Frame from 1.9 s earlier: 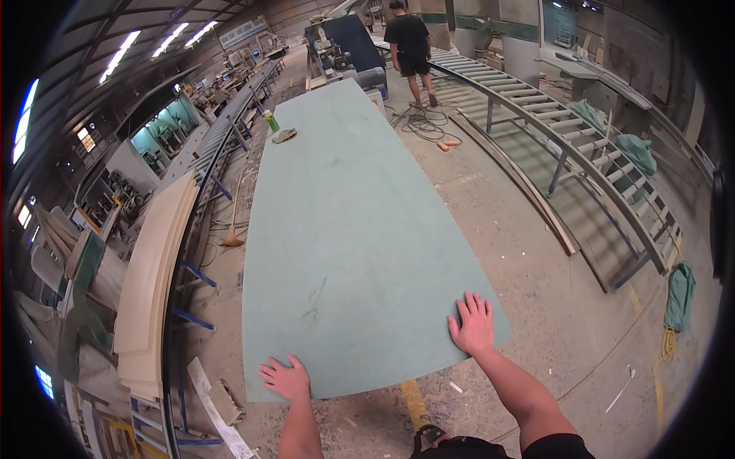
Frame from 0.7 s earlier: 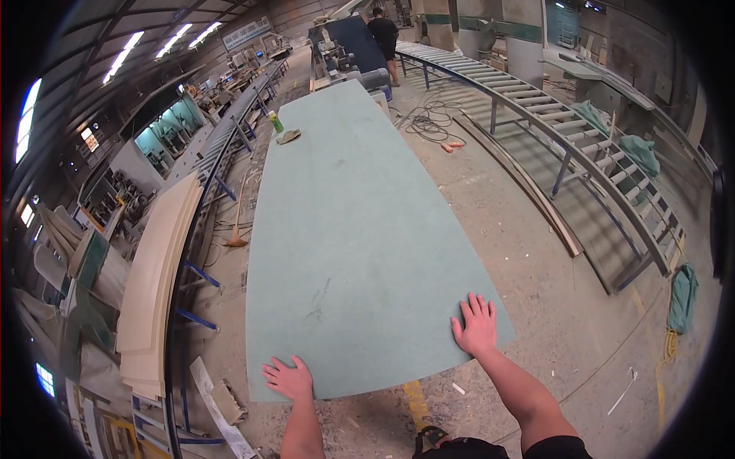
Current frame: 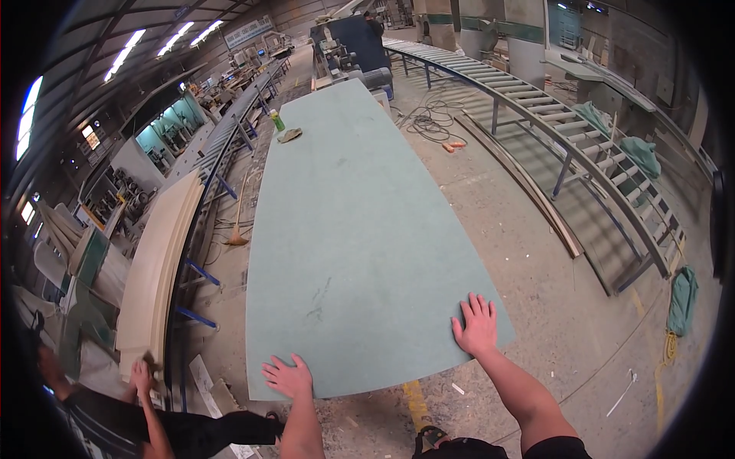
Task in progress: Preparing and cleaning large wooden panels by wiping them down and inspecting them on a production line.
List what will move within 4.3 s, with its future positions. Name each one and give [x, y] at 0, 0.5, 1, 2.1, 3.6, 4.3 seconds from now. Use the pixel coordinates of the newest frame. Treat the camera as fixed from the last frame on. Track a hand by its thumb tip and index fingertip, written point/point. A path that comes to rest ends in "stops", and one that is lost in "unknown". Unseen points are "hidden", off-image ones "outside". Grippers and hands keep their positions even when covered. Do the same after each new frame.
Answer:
right hand: [455, 321]/[464, 303] [456, 321]/[465, 303] [456, 322]/[465, 303] [457, 323]/[466, 305] outside outside

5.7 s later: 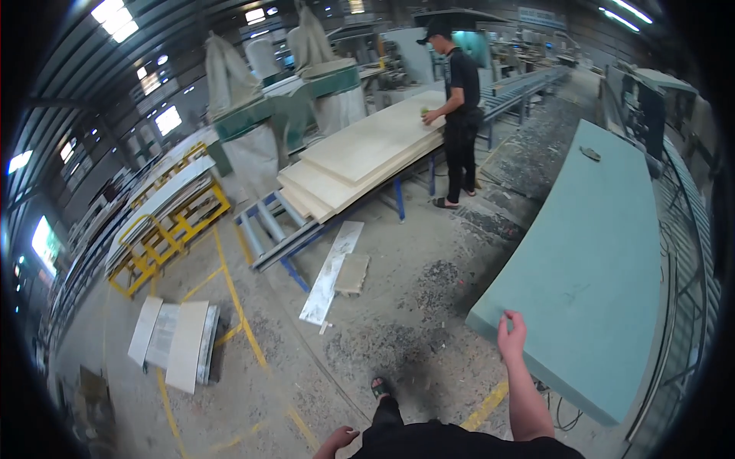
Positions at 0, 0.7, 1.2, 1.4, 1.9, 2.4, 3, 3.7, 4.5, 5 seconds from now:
crumpled grey rag: [590, 154] [590, 154] [590, 154] [590, 154] [590, 154] [590, 154] [590, 154] [586, 155] [518, 173] [483, 176]
left hand: [362, 433]/[353, 433] [316, 353]/[315, 359] [335, 326]/[334, 327] [348, 301]/[344, 295] [415, 238]/[409, 242] [443, 188]/[437, 192] [468, 184]/[462, 188] [494, 195]/[487, 198] [486, 205]/[483, 213] [475, 179]/[471, 191]
right hand: [499, 320]/[502, 316] [491, 315]/[499, 313] [501, 255]/[508, 251] [508, 229]/[516, 225] [519, 222]/[527, 220] [539, 184]/[545, 184] [563, 152]/[569, 151] [584, 158]/[589, 159] [513, 171]/[515, 173] [476, 176]/[478, 177]

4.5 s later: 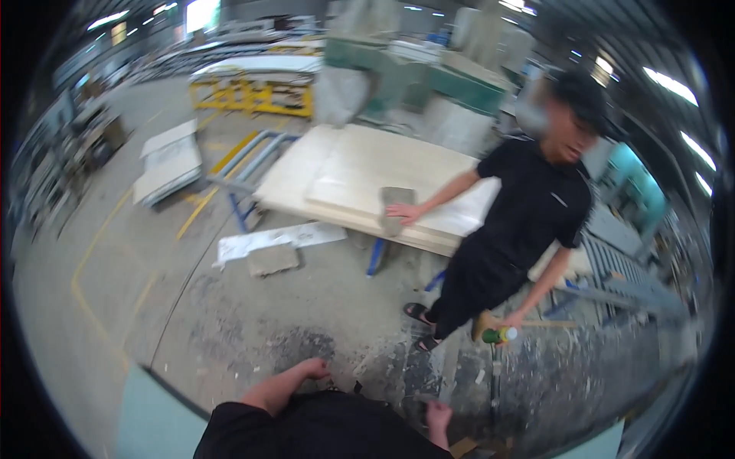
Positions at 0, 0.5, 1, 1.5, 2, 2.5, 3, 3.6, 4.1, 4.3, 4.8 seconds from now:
crumpled grey rag: [423, 413] [318, 355] [335, 311] [355, 278] [352, 264] [329, 222] [323, 232] [331, 230] [332, 227] [338, 230] [355, 236]
stack of light wooden panels: [385, 186] [385, 186] [385, 186] [385, 186] [385, 186] [385, 186] [385, 186] [385, 186] [385, 186] [385, 186] [375, 170]
left hand: [334, 374]/[327, 372] [311, 343]/[315, 343] [339, 304]/[343, 303] [311, 237]/[305, 240] [325, 185]/[315, 195] [323, 183]/[312, 195] [318, 189]/[308, 200] [328, 179]/[320, 185] [339, 165]/[329, 161] stops
right hand: [432, 402]/[432, 405] [322, 343]/[327, 347] [335, 294]/[331, 297] [356, 284]/[353, 280] [350, 263]/[350, 268] [356, 193]/[351, 181] [335, 216]/[343, 225] [347, 213]/[347, 230] [351, 213]/[347, 229] [357, 215]/[354, 231] [379, 224]/[373, 237]

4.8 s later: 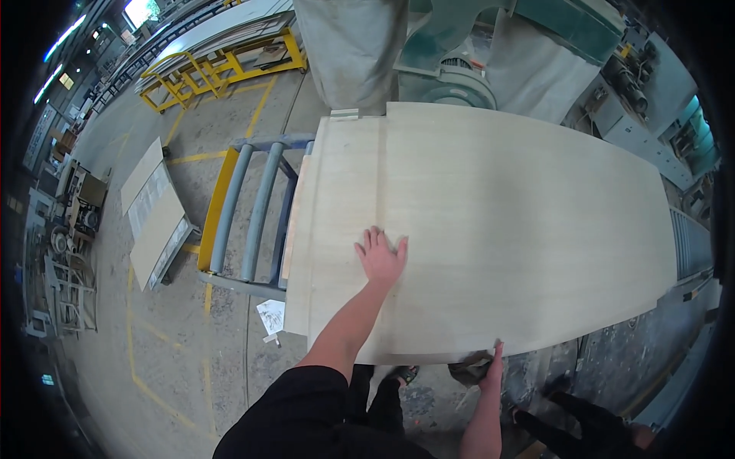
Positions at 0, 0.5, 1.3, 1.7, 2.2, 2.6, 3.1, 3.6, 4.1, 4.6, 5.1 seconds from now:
crumpled grey rag: [470, 371] [478, 370] [435, 378] [470, 368] [449, 361] [448, 364] [444, 366] [450, 369] [393, 236] [333, 138] [325, 129]
stack of light wooden panels: [482, 229] [473, 222] [458, 231] [488, 232] [460, 228] [438, 228] [442, 225] [443, 224] [390, 217] stops
left hand: [404, 241]/[380, 232] [407, 240]/[384, 232] [348, 238]/[325, 226] [339, 234]/[320, 228] [296, 296]/[288, 300] [299, 303]/[285, 310] [299, 310]/[286, 312] [292, 307]/[288, 315] [274, 237]/[257, 226] [272, 236]/[255, 226] [264, 232]/[248, 223]
right hand: [503, 344]/[488, 344] [509, 347]/[499, 346] [458, 351]/[454, 359] [487, 340]/[489, 349] [470, 325]/[465, 340] [463, 324]/[460, 335] [447, 328]/[449, 333] [448, 336]/[451, 342] [396, 194]/[402, 206] [314, 115]/[327, 103] [301, 116]/[317, 102]

